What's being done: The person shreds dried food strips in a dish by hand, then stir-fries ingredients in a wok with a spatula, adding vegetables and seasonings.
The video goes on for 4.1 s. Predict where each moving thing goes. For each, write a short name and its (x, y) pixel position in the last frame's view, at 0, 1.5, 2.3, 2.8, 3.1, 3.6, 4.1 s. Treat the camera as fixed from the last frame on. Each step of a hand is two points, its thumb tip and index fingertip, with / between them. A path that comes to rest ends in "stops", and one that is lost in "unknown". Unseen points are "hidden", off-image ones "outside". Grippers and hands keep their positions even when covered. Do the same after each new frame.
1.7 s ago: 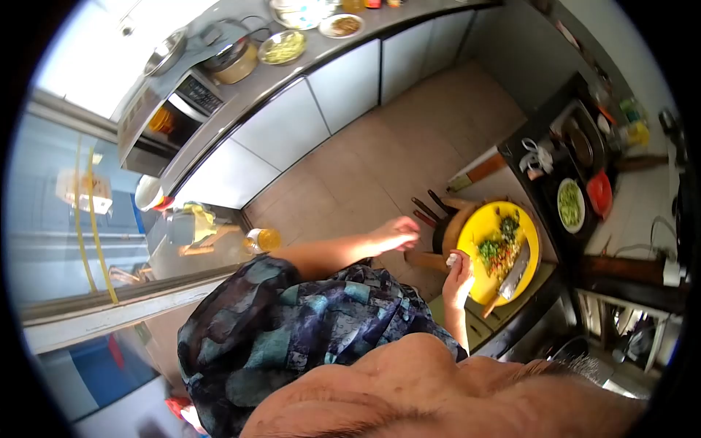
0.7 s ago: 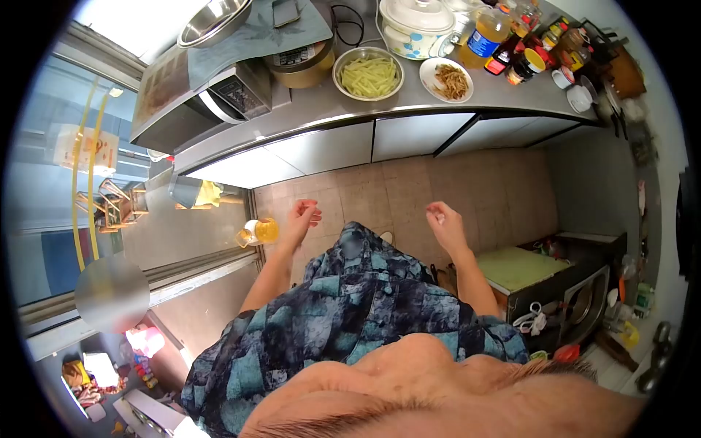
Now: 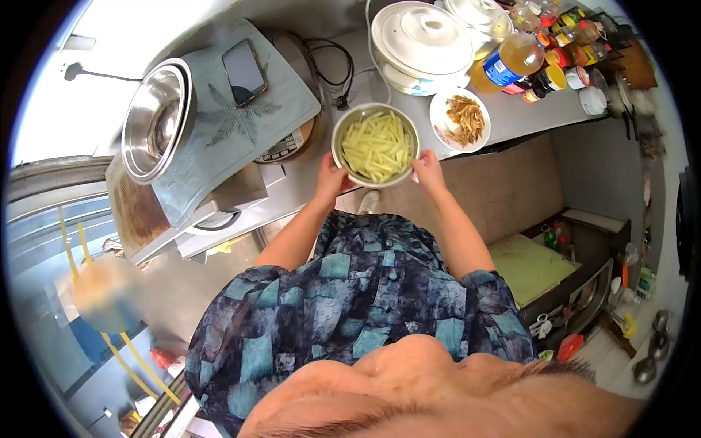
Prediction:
metal bowl of pale green vegetable strips: (376, 146) (390, 150) (385, 153) (389, 149) (384, 151) (383, 157) (387, 145)
crumpled white tissue: (415, 176) (434, 185) (429, 184) (431, 184) (425, 178) (425, 196) (427, 180)
left hand: (349, 168)/(339, 153) (354, 164)/(349, 145) (352, 165)/(347, 148) (349, 165)/(344, 146) (351, 164)/(346, 147) (344, 155)/(346, 136) (351, 155)/(347, 140)
right hand: (410, 158)/(414, 155) (432, 164)/(434, 162) (425, 164)/(427, 162) (430, 164)/(431, 161) (421, 160)/(423, 160) (418, 176)/(420, 178) (425, 156)/(427, 160)

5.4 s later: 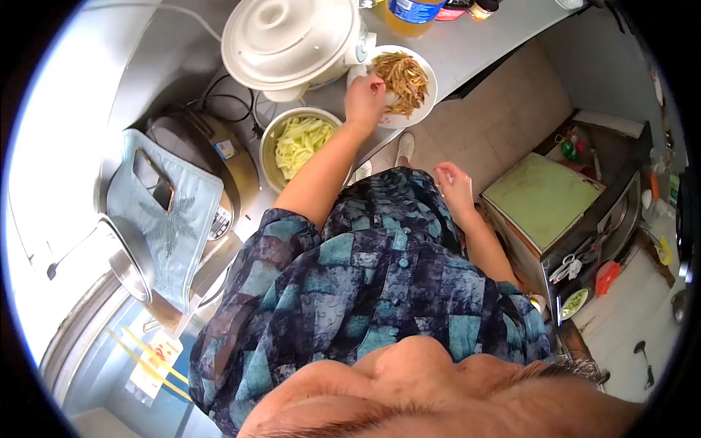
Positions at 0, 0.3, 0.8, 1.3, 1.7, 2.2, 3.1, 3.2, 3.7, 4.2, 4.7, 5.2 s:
left hand: (383, 85)/(380, 82) (381, 85)/(376, 83) (371, 82)/(367, 84) (373, 123)/(370, 118) (394, 181)/(395, 178) (387, 161)/(392, 159) (345, 96)/(365, 80) (352, 95)/(382, 82) (330, 108)/(351, 91) (324, 111)/(338, 98) (363, 107)/(371, 100) (338, 105)/(352, 95)
right hand: (438, 168)/(437, 169) (442, 172)/(441, 172) (433, 176)/(431, 176) (418, 209)/(417, 208) (421, 224)/(419, 222) (430, 222)/(428, 221) (415, 231)/(413, 230) (414, 230)/(412, 229) (410, 229)/(408, 228) stops

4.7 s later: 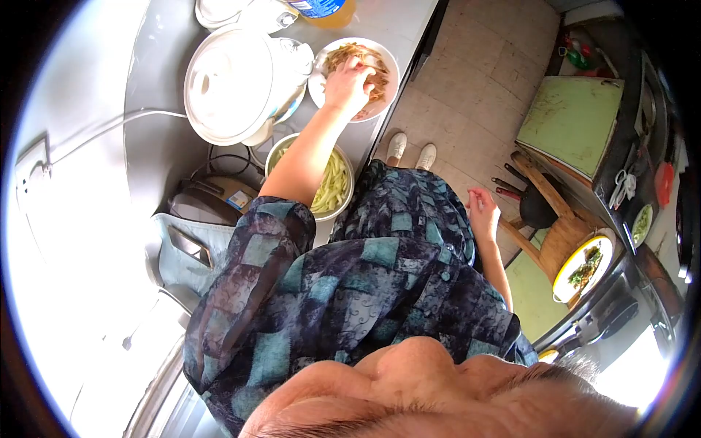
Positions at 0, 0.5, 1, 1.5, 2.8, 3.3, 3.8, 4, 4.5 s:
left hand: (367, 82)/(371, 72) (344, 90)/(351, 76) (360, 78)/(362, 64) (334, 97)/(337, 80) (359, 87)/(356, 76) (346, 60)/(349, 55) (339, 84)/(341, 82) (334, 86)/(334, 79) (353, 94)/(348, 94)

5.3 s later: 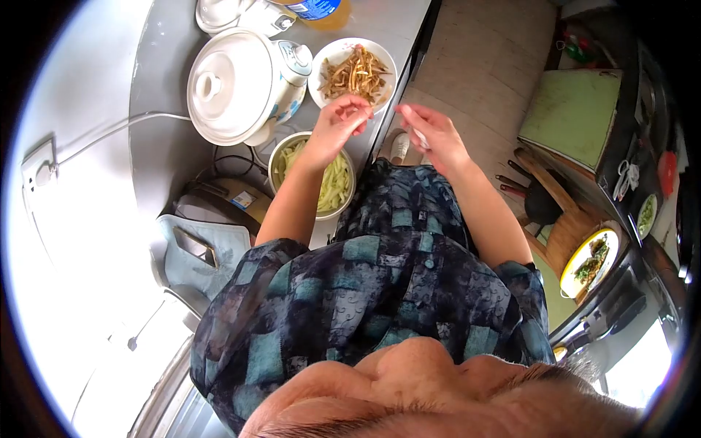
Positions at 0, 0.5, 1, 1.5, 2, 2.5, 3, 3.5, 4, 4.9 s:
crumpled white tissue: (421, 139) (435, 139) (431, 139) (423, 144) (429, 127) (427, 124) (428, 124) (431, 123) (428, 125) (421, 128)
single dried food strip: (369, 108) (428, 106) (418, 105) (410, 111) (406, 112) (407, 112) (416, 104) (425, 104) (417, 92) (398, 112)
left hand: (368, 109)/(369, 108) (391, 119)/(391, 117) (402, 132)/(397, 128) (396, 114)/(395, 108) (403, 119)/(400, 114) (403, 118)/(400, 114) (407, 114)/(403, 112) (408, 113)/(403, 110) (411, 158)/(408, 147) (393, 120)/(395, 119)
right hand: (406, 109)/(397, 114) (426, 109)/(418, 110) (419, 108)/(410, 99) (408, 116)/(402, 107) (410, 117)/(407, 109) (413, 117)/(412, 110) (415, 115)/(419, 106) (419, 113)/(424, 106) (412, 99)/(407, 98) (400, 119)/(400, 114)

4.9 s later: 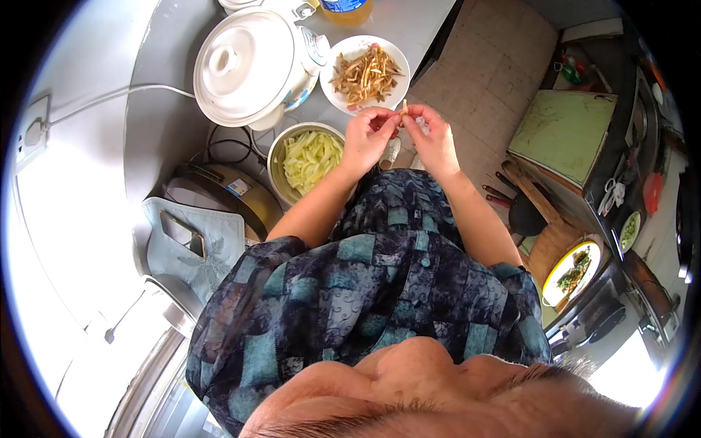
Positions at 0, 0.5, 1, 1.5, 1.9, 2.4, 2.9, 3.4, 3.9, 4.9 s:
white floral dish of dried food strips: (365, 76) (365, 76) (365, 76) (365, 76) (365, 76) (372, 81) (496, 205) (533, 273) (548, 303) (549, 332)
crumpled white tissue: (424, 128) (425, 141) (415, 108) (424, 157) (417, 152) (401, 130) (476, 242) (495, 287) (511, 311) (514, 338)
left hand: (397, 118)/(399, 118) (392, 110)/(399, 115) (407, 162)/(402, 147) (425, 162)/(420, 159) (419, 160)/(413, 139) (355, 109)/(355, 97) (490, 189)/(495, 174) (534, 259)/(543, 253) (548, 298)/(558, 298) (550, 317)/(554, 316)
right hand: (405, 117)/(405, 113) (417, 113)/(413, 110) (399, 101)/(398, 97) (432, 155)/(424, 141) (427, 139)/(418, 132) (398, 106)/(403, 97) (489, 221)/(492, 207) (511, 278)/(514, 269) (526, 305)/(527, 298) (527, 334)/(528, 327)

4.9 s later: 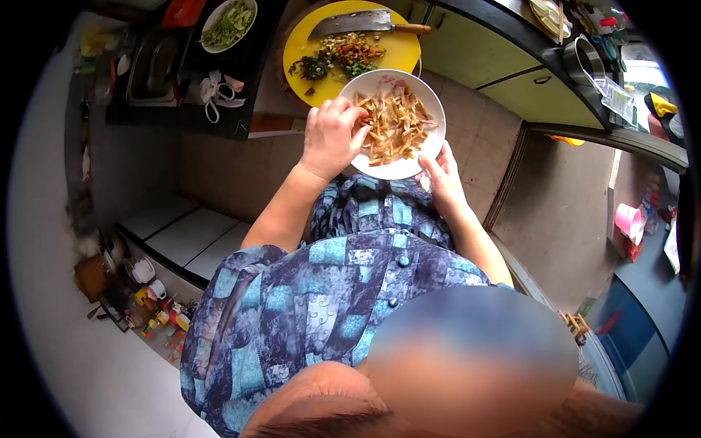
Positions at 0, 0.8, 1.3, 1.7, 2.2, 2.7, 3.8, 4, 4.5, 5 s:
white floral dish of dried food strips: (391, 124) (331, 183) (313, 202) (308, 202) (291, 216) (282, 225) (255, 246) (240, 273) (222, 318) (187, 279)
crumpled white tissue: (424, 181) (378, 221) (357, 235) (352, 234) (337, 245) (326, 251) (307, 260) (290, 293) (260, 298) (231, 302)
left hand: (366, 128)/(365, 116) (315, 198)/(314, 193) (306, 212)/(301, 207) (294, 210)/(289, 207) (299, 220)/(307, 213) (267, 221)/(273, 216) (232, 239)/(226, 232) (224, 261)/(215, 247) (200, 343)/(186, 331) (189, 277)/(187, 275)
right hand: (419, 154)/(422, 139) (369, 197)/(371, 181) (348, 214)/(352, 198) (343, 214)/(347, 197) (327, 225)/(328, 209) (315, 232)/(316, 217) (293, 244)/(293, 229) (277, 275)/(274, 258) (258, 350)/(247, 325) (219, 282)/(218, 263)

